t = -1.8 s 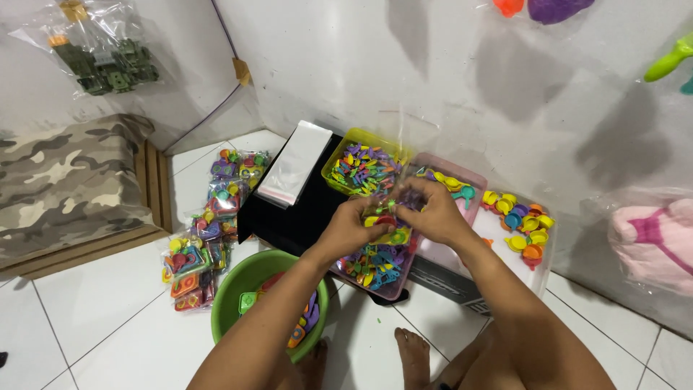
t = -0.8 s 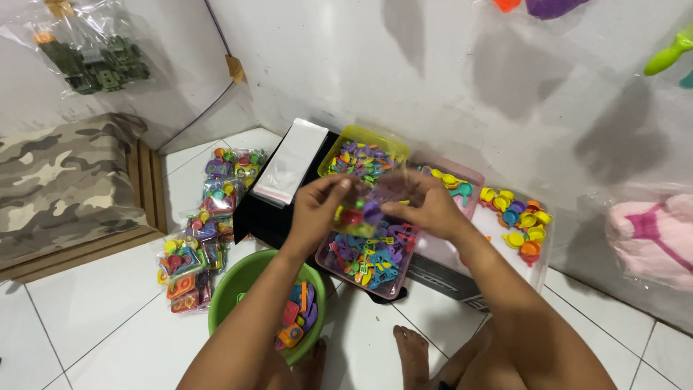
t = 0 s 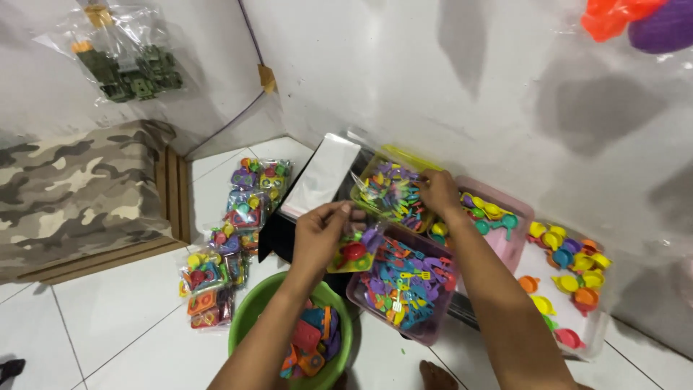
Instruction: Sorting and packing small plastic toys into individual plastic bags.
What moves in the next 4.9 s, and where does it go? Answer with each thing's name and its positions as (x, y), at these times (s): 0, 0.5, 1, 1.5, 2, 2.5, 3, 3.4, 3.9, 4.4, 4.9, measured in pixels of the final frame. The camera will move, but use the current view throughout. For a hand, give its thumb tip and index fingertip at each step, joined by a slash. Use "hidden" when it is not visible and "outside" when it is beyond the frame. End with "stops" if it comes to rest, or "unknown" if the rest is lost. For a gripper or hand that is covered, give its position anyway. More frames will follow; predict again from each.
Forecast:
clear plastic bag of toy kitchenware: (366, 214) (361, 213) (386, 227) (427, 258) (438, 255) (442, 258) (444, 259) (443, 258) (443, 255) (443, 249) (442, 242)
bunch of purple toy cutlery: hidden hidden (441, 165) (509, 191) (488, 202) (490, 206) (485, 215) (479, 219) (472, 215) (467, 217) (442, 247)
left hand: (351, 208)/(356, 203) (343, 208)/(351, 202) (370, 218)/(377, 214) (407, 250)/(411, 244) (422, 252)/(426, 247) (431, 255)/(436, 250) (428, 254)/(435, 247) (432, 254)/(439, 248) (437, 253)/(445, 246) (423, 241)/(436, 235) (419, 237)/(426, 230)
right hand: (421, 185)/(419, 181) (420, 187)/(417, 178) (449, 166)/(447, 158) (523, 198)/(532, 185) (489, 213)/(503, 200) (499, 213)/(504, 203) (493, 222)/(500, 209) (494, 220)/(497, 208) (494, 215)/(513, 179) (493, 215)/(507, 189) (459, 244)/(463, 215)

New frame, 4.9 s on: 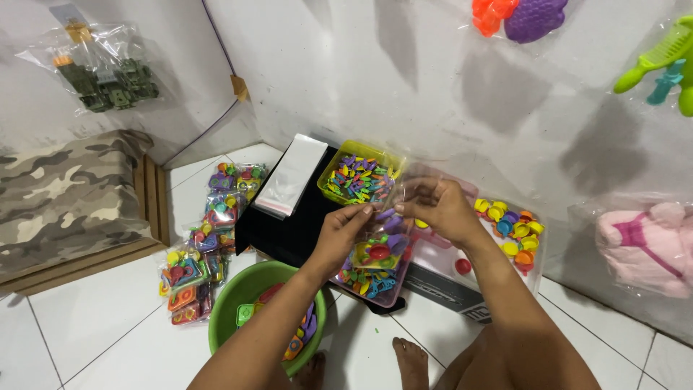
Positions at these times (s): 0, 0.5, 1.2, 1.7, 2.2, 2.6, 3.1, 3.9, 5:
clear plastic bag of toy kitchenware: (388, 214) (389, 215) (385, 211) (382, 208) (381, 204) (383, 201) (375, 200) (336, 193) (376, 212)
bunch of purple toy cutlery: (388, 219) (386, 227) (381, 222) (381, 223) (377, 218) (375, 213) (370, 219) (328, 212) hidden
left hand: (369, 212)/(376, 206) (369, 207)/(382, 199) (383, 232)/(379, 218) (377, 221)/(377, 212) (366, 224)/(370, 208) (371, 224)/(372, 205) (359, 202)/(367, 196) (317, 189)/(322, 181) (342, 209)/(348, 202)
right hand: (399, 213)/(402, 189) (397, 204)/(398, 192) (391, 219)/(392, 197) (388, 219)/(391, 208) (392, 214)/(395, 203) (389, 210)/(391, 202) (389, 199)/(386, 195) (386, 279)/(388, 275) (447, 177)/(452, 166)

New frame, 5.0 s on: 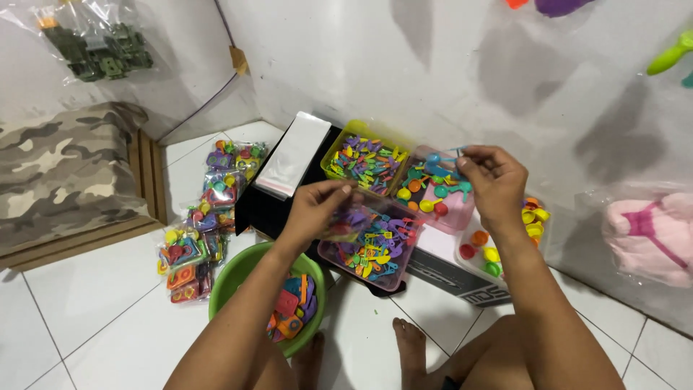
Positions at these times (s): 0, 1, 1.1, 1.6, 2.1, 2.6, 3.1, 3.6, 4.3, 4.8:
clear plastic bag of toy kitchenware: (384, 195) (396, 211) (396, 211) (395, 212) (396, 205) (388, 202) (394, 202) (395, 201) (391, 195) (389, 196)
bunch of blue toy utensils: (441, 165) (427, 179) (427, 181) (421, 189) (412, 191) (403, 193) (403, 191) (391, 203) (383, 196) (384, 195)
left hand: (349, 190)/(356, 184) (375, 207)/(380, 203) (375, 208)/(380, 204) (374, 208)/(380, 203) (379, 200)/(386, 194) (378, 199)/(382, 185) (391, 244)/(396, 209) (390, 242)/(393, 219) (391, 228)/(385, 226) (390, 217)/(381, 225)
right hand: (460, 160)/(466, 149) (440, 177)/(447, 165) (443, 174)/(450, 164) (434, 185)/(437, 171) (444, 165)/(434, 150) (410, 186)/(413, 170) (412, 185)/(417, 170) (406, 208)/(407, 182) (394, 194)/(395, 185) (396, 193)/(393, 183)

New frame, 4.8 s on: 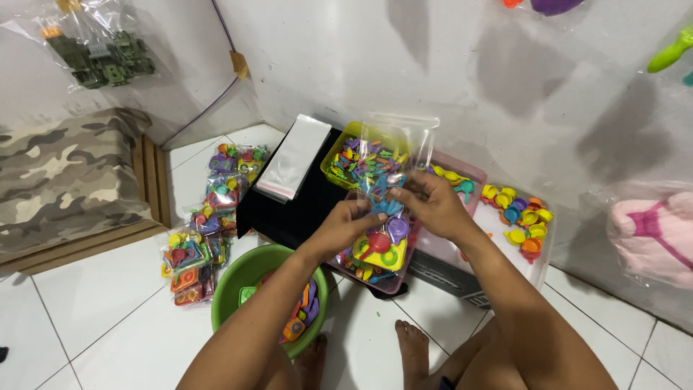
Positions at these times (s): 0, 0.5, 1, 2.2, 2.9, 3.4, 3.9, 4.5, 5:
clear plastic bag of toy kitchenware: (387, 198) (387, 198) (390, 198) (394, 196) (395, 199) (394, 200) (392, 209) (398, 203) (407, 199)
left hand: (387, 220)/(379, 227) (383, 213)/(378, 223) (384, 205)/(380, 214) (389, 234)/(382, 203) (393, 238)/(388, 208) (393, 236)/(387, 208) (384, 222)/(384, 205) (391, 236)/(388, 204) (391, 235)/(384, 212)
right hand: (393, 195)/(391, 186) (391, 187)/(389, 182) (397, 189)/(397, 180) (398, 190)/(401, 177) (396, 192)/(402, 181) (398, 195)/(401, 185) (394, 199)/(396, 183) (398, 198)/(399, 189) (398, 186)/(405, 175)

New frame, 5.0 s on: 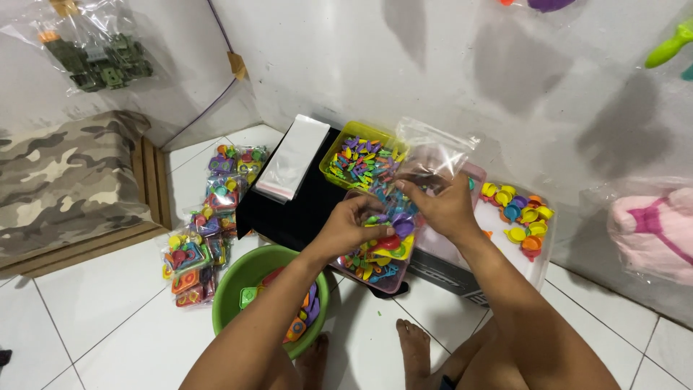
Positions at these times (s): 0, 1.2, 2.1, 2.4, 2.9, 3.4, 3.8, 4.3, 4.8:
right hand: (395, 184)/(402, 173) (400, 183)/(404, 175) (392, 192)/(398, 180) (392, 193)/(398, 183) (386, 196)/(389, 186) (391, 201)/(395, 191) (390, 191)/(397, 180) (393, 192)/(395, 181) (400, 185)/(402, 176)

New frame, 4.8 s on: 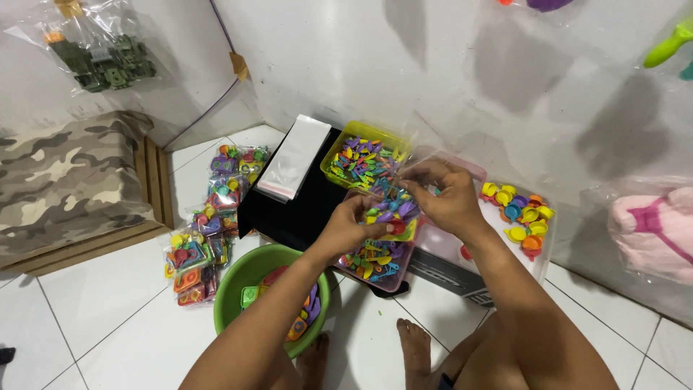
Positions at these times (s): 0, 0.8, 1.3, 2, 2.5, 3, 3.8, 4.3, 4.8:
clear plastic bag of toy kitchenware: (396, 195) (387, 201) (382, 209) (392, 203) (390, 201) (400, 188) (395, 184) (392, 190) (394, 190)
left hand: (392, 230)/(380, 213) (393, 230)/(383, 206) (390, 231)/(386, 211) (395, 226)/(389, 210) (396, 231)/(391, 213) (395, 222)/(389, 207) (390, 215)/(381, 198) (392, 216)/(385, 200) (390, 218)/(385, 206)
right hand: (402, 186)/(403, 177) (401, 179)/(395, 176) (395, 192)/(391, 187) (399, 198)/(403, 192) (398, 196)/(400, 186) (409, 180)/(411, 173) (400, 186)/(403, 179) stops

